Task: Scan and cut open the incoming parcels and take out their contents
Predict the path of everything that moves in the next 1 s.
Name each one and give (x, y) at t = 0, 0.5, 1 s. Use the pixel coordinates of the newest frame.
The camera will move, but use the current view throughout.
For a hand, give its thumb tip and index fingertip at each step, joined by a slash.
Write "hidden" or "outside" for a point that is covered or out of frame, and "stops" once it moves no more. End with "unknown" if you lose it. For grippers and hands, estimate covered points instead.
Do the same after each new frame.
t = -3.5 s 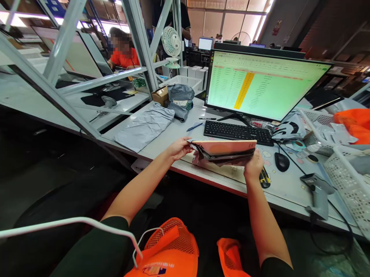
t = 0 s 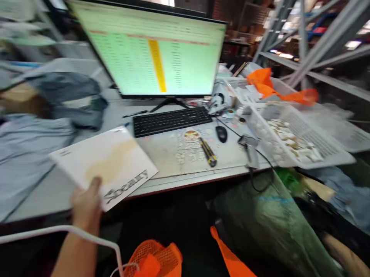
flat cream printed packet: (105, 167) (119, 204) (82, 237)
grey barcode scanner: (250, 149) (250, 149) (256, 156)
left hand: (103, 175)/(103, 174) (73, 223)/(79, 211) (44, 258)/(64, 249)

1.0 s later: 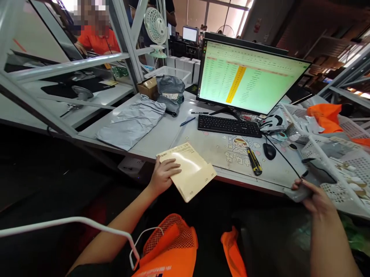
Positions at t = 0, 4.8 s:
large light grey poly mailer: (133, 122) (158, 132)
grey barcode scanner: (309, 178) (268, 171)
left hand: (173, 171)/(178, 172) (139, 84)/(136, 96)
right hand: (296, 179)/(294, 180) (269, 176)/(266, 173)

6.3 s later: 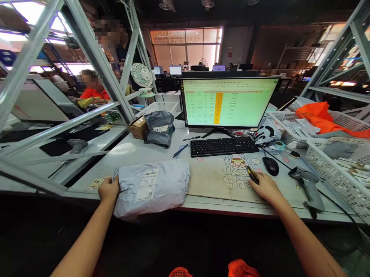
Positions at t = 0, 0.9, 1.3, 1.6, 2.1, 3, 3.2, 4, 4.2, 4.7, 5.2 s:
large light grey poly mailer: (152, 188) (198, 169) (195, 169) (206, 179) (218, 199) (209, 188) (217, 228) (213, 211) (219, 223) outside outside
yellow and black utility knife: (253, 175) (280, 184) (283, 184) (296, 184) (312, 201) (275, 195) stops
cream item in frosted white bag: hidden hidden hidden hidden hidden hidden hidden hidden hidden (245, 244) outside
left hand: (120, 174)/(117, 181) (193, 133)/(181, 132) (179, 132)/(172, 132) (208, 141)/(198, 142) (224, 166)/(215, 169) (241, 144)/(225, 152) (270, 174)/(243, 181) (210, 158)/(195, 164) (220, 161)/(204, 165) outside outside
right hand: (249, 178)/(253, 172) (275, 190)/(274, 183) (276, 187)/(270, 172) (275, 183)/(263, 155) (286, 196)/(269, 162) (252, 178)/(250, 162) (255, 190)/(259, 167) (273, 223)/(279, 231) (266, 237)/(271, 235) outside outside

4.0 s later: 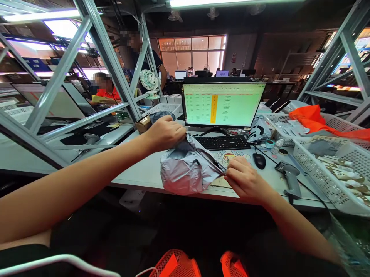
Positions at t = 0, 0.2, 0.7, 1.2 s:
large light grey poly mailer: (188, 167) (190, 172) (178, 205) (183, 215)
cream item in frosted white bag: hidden hidden (202, 179) (203, 213)
left hand: (189, 135)/(180, 140) (195, 136)/(186, 141) (200, 205)/(185, 197) (148, 205)/(127, 214)
right hand: (225, 174)/(230, 180) (217, 179)/(218, 175) (198, 202)/(213, 200) (226, 232)/(240, 235)

